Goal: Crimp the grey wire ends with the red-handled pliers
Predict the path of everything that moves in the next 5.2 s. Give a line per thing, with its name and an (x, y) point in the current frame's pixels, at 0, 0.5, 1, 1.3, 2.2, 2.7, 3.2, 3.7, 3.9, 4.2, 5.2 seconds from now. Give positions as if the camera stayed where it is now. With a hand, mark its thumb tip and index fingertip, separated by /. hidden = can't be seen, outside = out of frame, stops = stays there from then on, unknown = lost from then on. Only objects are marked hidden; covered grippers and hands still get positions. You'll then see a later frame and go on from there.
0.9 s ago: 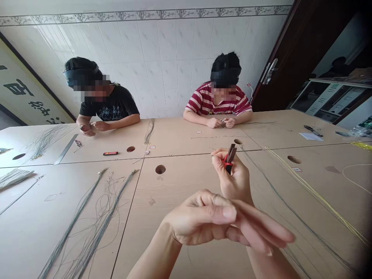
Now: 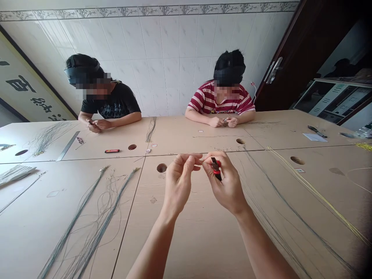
red-handled pliers: (216, 170) (214, 172) (211, 173) (209, 174) (206, 172) (206, 172) (206, 173) (208, 174) (208, 174) (209, 173) (215, 172)
thin grey wire: (200, 160) (198, 165) (196, 168) (195, 167) (186, 162) (189, 163) (190, 163) (191, 165) (191, 164) (192, 165) (196, 164)
left hand: (194, 156)/(200, 160) (194, 166)/(201, 170) (191, 168)/(195, 174) (191, 168)/(196, 174) (183, 164)/(185, 169) (185, 166)/(185, 173) (186, 167)/(187, 173) (187, 167)/(188, 173) (187, 167)/(188, 173) (187, 167)/(189, 173) (194, 166)/(194, 165)
right hand: (206, 165)/(205, 167) (203, 167)/(205, 170) (201, 170)/(200, 173) (200, 170)/(200, 173) (201, 171)/(211, 179) (204, 173)/(212, 180) (206, 172)/(214, 180) (207, 173)/(213, 181) (209, 173)/(214, 181) (209, 173)/(215, 181) (214, 171)/(220, 178)

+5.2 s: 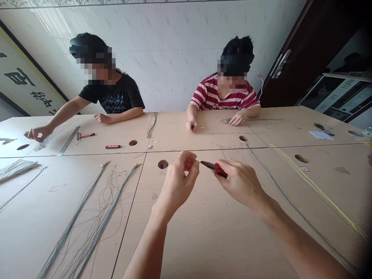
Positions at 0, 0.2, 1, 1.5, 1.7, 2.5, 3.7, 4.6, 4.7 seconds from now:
red-handled pliers: (218, 170) (220, 171) (225, 181) (223, 182) (223, 182) (225, 183) (225, 185) (225, 191) (225, 191)
thin grey wire: (199, 161) (200, 164) (204, 182) (204, 182) (204, 182) (204, 182) (204, 184) stops
left hand: (197, 163)/(197, 162) (197, 167)/(199, 162) (198, 183)/(190, 191) (195, 184)/(187, 189) (196, 185)/(186, 189) (194, 184)/(189, 193) (197, 186)/(200, 193) (197, 188)/(200, 192) (197, 191)/(201, 195)
right hand: (217, 168)/(223, 176) (220, 169)/(225, 176) (225, 177)/(232, 184) (228, 176)/(229, 183) (229, 176)/(230, 184) (226, 177)/(231, 185) (207, 186)/(212, 193) (212, 189)/(215, 194) (212, 188)/(215, 195)

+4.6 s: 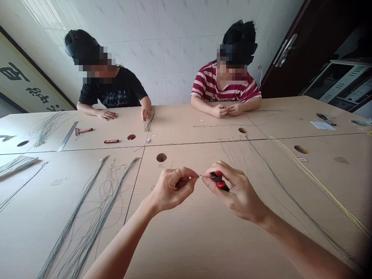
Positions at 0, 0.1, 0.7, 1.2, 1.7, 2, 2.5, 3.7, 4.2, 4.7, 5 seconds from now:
red-handled pliers: (219, 181) (219, 182) (216, 182) (206, 197) (216, 183) (215, 182) (212, 189) (208, 195) (212, 193) (211, 197) (208, 198)
thin grey wire: (200, 176) (200, 178) (199, 179) (197, 180) (198, 180) (199, 182) (198, 182) (198, 183) stops
left hand: (192, 179)/(195, 183) (192, 182)/(196, 185) (196, 180)/(195, 184) (194, 181)/(191, 186) (195, 183)/(195, 181) (193, 184)/(195, 186) (195, 184)/(195, 188) (195, 184)/(192, 189) (189, 188)/(189, 190) (190, 187)/(194, 181) (190, 188)/(193, 190)
right hand: (207, 180)/(209, 185) (207, 179)/(209, 186) (203, 182)/(210, 189) (209, 183)/(202, 188) (202, 183)/(210, 190) (201, 184)/(210, 191) (209, 184)/(205, 189) stops

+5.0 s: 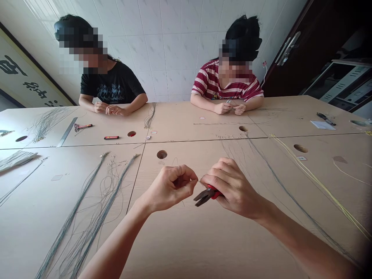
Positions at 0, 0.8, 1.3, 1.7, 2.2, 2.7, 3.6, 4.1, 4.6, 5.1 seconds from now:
red-handled pliers: (209, 194) (204, 196) (202, 198) (207, 192) (213, 183) (214, 182) (208, 194) (208, 196) (212, 197) (212, 194)
left hand: (191, 184)/(194, 185) (193, 181)/(191, 187) (191, 181)/(191, 185) (192, 173)/(188, 184) (190, 188)/(192, 190) (192, 188)/(193, 191) (194, 183)/(192, 187) (186, 185)/(191, 187) (188, 190)/(193, 193) (192, 183)/(192, 189)
right hand: (209, 181)/(204, 186) (209, 180)/(203, 185) (205, 179)/(202, 187) (207, 180)/(203, 188) (201, 188)/(208, 193) (200, 188)/(211, 192) (207, 183)/(203, 189) (209, 183)/(204, 188) (212, 185)/(206, 191) (211, 187)/(206, 193)

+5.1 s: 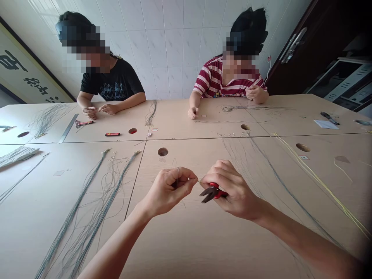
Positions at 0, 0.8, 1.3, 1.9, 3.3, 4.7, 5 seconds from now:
red-handled pliers: (214, 191) (215, 178) (217, 175) (213, 168) (199, 167) (207, 161) (206, 162)
thin grey wire: (198, 181) (198, 176) (201, 173) (197, 166) (190, 156) stops
left hand: (194, 181)/(194, 186) (194, 177)/(195, 180) (195, 178)/(196, 182) (194, 168)/(193, 173) (189, 153)/(185, 161) (186, 157)/(187, 162) (189, 159)/(188, 164)
right hand: (212, 184)/(207, 190) (205, 177)/(207, 181) (207, 172)/(208, 177) (200, 167)/(206, 172) (202, 159)/(195, 162) (196, 159)/(198, 163) (195, 160)/(198, 165)

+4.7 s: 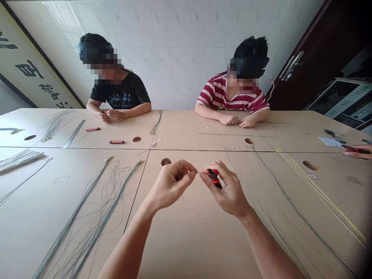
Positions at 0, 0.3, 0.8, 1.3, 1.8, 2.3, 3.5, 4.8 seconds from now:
thin grey wire: (198, 172) (198, 173) (198, 171) (200, 173) (201, 173) (199, 174) (201, 175) (203, 178)
left hand: (193, 172)/(194, 177) (196, 174)/(195, 179) (195, 172)/(192, 179) (198, 175)/(202, 173) (196, 175)/(201, 176) (196, 174)/(195, 180) (195, 175)/(195, 182) (197, 179)/(201, 182)

